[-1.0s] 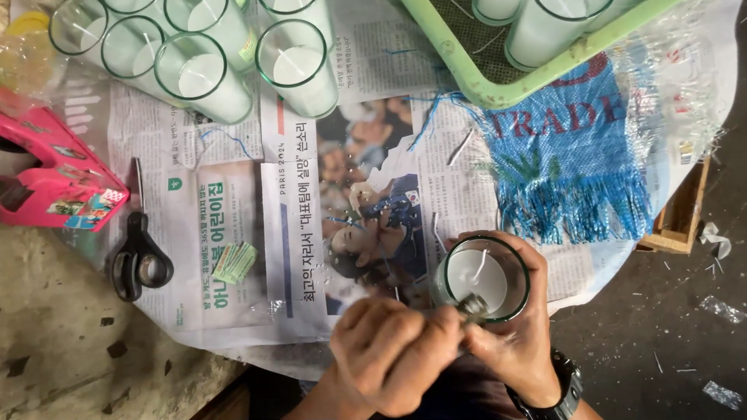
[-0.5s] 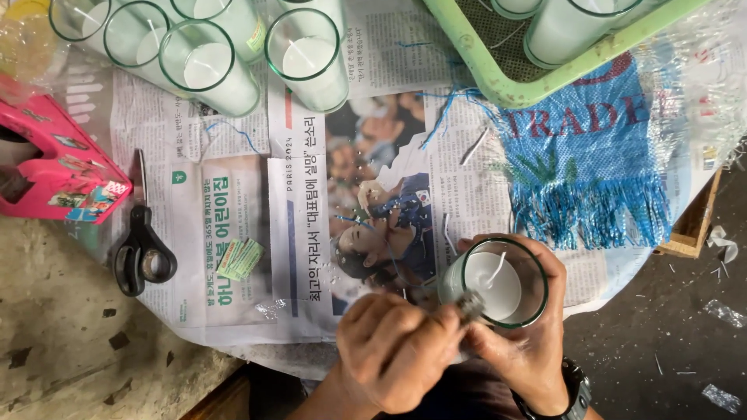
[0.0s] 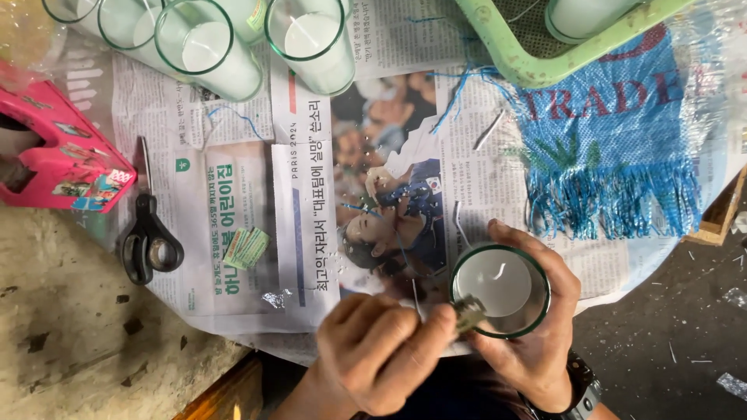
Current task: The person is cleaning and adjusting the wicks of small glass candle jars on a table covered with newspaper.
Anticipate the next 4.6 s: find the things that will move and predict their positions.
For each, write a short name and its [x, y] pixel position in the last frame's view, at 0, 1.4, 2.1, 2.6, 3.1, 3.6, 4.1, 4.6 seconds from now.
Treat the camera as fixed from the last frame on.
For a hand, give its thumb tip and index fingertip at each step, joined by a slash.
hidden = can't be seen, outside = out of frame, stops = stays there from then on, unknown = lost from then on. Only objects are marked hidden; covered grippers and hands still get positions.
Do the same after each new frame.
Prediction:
glass jar with white candle: [498, 289] [470, 284] [460, 286] [459, 285] [457, 287] [454, 286] [449, 285] [447, 287]
small metal clipper: [467, 315] [446, 313] [428, 300] [433, 312] [432, 313] [423, 307] [413, 292] [411, 289]
left hand: [451, 322]/[449, 310] [428, 314]/[427, 318] [417, 303]/[407, 306] [427, 315]/[412, 322] [425, 322]/[413, 322] [405, 310]/[407, 316] [405, 301]/[397, 301] [403, 299]/[399, 305]
right hand: [473, 330]/[528, 242] [462, 305]/[469, 278] [472, 295]/[453, 284] [467, 299]/[453, 281] [444, 303]/[461, 281] [443, 306]/[460, 278] [432, 300]/[453, 277] [434, 295]/[456, 274]

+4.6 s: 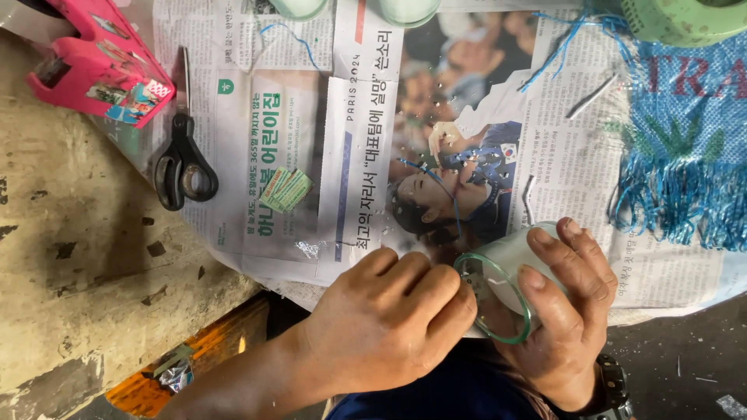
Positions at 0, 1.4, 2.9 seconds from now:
small metal clipper: [469, 281] hidden [406, 210]
left hand: [460, 291]/[450, 295] [471, 295]/[456, 306] [409, 204]/[407, 196]

